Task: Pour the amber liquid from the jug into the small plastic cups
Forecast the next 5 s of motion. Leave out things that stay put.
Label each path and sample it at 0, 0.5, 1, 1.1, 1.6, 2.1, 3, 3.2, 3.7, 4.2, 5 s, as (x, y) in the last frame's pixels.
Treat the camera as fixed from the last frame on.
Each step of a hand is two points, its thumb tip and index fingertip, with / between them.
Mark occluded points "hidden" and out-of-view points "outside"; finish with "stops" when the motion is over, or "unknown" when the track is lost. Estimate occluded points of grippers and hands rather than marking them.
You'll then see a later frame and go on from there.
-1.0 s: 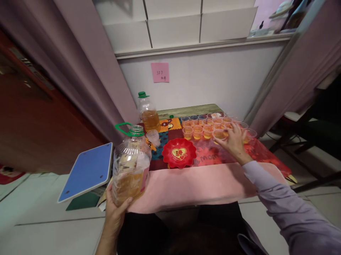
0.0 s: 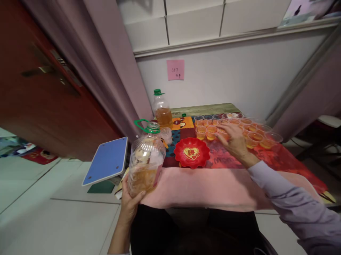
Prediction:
clear plastic jug with green handle, uncapped: (147, 161) (148, 162) (148, 162) (148, 162) (147, 161) (148, 161) (147, 168) (146, 170) (148, 166) (148, 165) (149, 162)
small clear plastic cup: hidden hidden (167, 133) (166, 129) (191, 147) stops
left hand: (145, 189)/(130, 172) (144, 191)/(130, 173) (144, 192)/(131, 173) (144, 192)/(130, 173) (145, 190)/(130, 173) (147, 189)/(129, 171) (136, 191)/(116, 169) (135, 188)/(115, 167) (136, 184)/(116, 162) (136, 182)/(117, 159) (137, 176)/(117, 156)
right hand: (216, 134)/(216, 129) (168, 136)/(163, 135) (166, 134)/(166, 134) (166, 130)/(166, 131) (193, 148)/(192, 150) (192, 146)/(191, 141) (174, 156)/(173, 152) (175, 156)/(174, 152) (179, 151)/(176, 150) stops

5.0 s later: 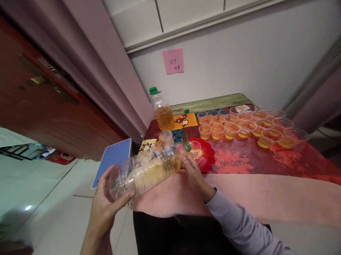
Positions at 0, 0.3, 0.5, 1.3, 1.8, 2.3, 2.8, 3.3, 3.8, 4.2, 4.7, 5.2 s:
left hand: (134, 189)/(115, 166) (134, 187)/(115, 165) (134, 186)/(115, 165) (134, 188)/(114, 166) (134, 188)/(114, 166) (135, 187)/(115, 166) (135, 187)/(115, 165) (135, 187)/(115, 165) (135, 187)/(115, 165) (136, 186)/(115, 165) (138, 189)/(122, 167) (149, 199)/(135, 174)
right hand: (182, 156)/(177, 152) (182, 155)/(177, 151) (182, 155)/(178, 151) (182, 156)/(177, 152) (182, 155)/(177, 151) (182, 156)/(177, 153) (182, 155)/(178, 151) (182, 155)/(177, 152) (182, 154)/(178, 152) (182, 154)/(178, 152) (180, 155)/(178, 153) (169, 165)/(169, 150)

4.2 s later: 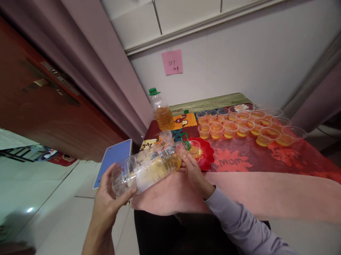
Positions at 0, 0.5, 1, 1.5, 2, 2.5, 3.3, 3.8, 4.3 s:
small clear plastic cup: (194, 149) (194, 149) (194, 149) (195, 149) (193, 150) (242, 139) (249, 139) stops
left hand: (136, 185)/(117, 164) (139, 188)/(123, 167) (150, 198)/(135, 173) (147, 195)/(134, 176) (147, 193)/(133, 176) (147, 191)/(132, 175) (147, 193)/(133, 175) (147, 194)/(133, 176) (148, 196)/(132, 178)
right hand: (181, 153)/(177, 151) (180, 154)/(178, 152) (169, 163)/(169, 149) (193, 149)/(198, 137) (188, 153)/(193, 142) (236, 140)/(243, 133) (245, 140)/(253, 128) (201, 138)/(198, 131) (168, 137)/(168, 137)

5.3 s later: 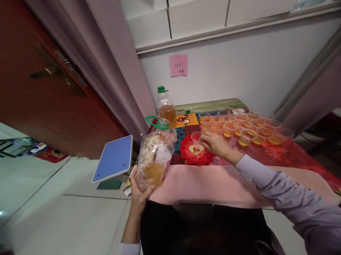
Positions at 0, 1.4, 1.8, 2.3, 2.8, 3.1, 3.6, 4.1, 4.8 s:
clear plastic jug with green handle, uncapped: (155, 157) (159, 166) (156, 169) (156, 166) (157, 164) (158, 163) stops
left hand: (154, 184)/(137, 168) (152, 191)/(132, 168) (148, 188)/(125, 166) (147, 183)/(123, 161) (149, 178)/(124, 157) (150, 176)/(125, 155) stops
right hand: (200, 141)/(200, 143) (189, 153)/(186, 147) (187, 156)/(185, 150) (187, 155)/(184, 150) (189, 153)/(184, 149) stops

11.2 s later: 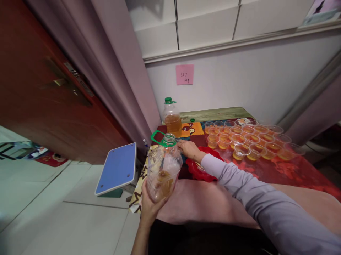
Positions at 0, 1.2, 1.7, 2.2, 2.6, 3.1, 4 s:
clear plastic jug with green handle, uncapped: (164, 171) (162, 170) (162, 166) (166, 179) (164, 185) (165, 184) (165, 180)
small clear plastic cup: hidden (180, 136) (202, 160) (204, 159) stops
left hand: (166, 194)/(147, 177) (167, 196)/(148, 177) (164, 193)/(147, 177) (162, 206)/(143, 179) (159, 207)/(137, 180) (157, 201)/(138, 174) (156, 197)/(138, 169)
right hand: (178, 148)/(176, 149) (183, 139)/(182, 141) (207, 162)/(203, 164) (205, 164)/(203, 159) (197, 172)/(192, 167) (196, 172)/(193, 169) (198, 169)/(194, 171)

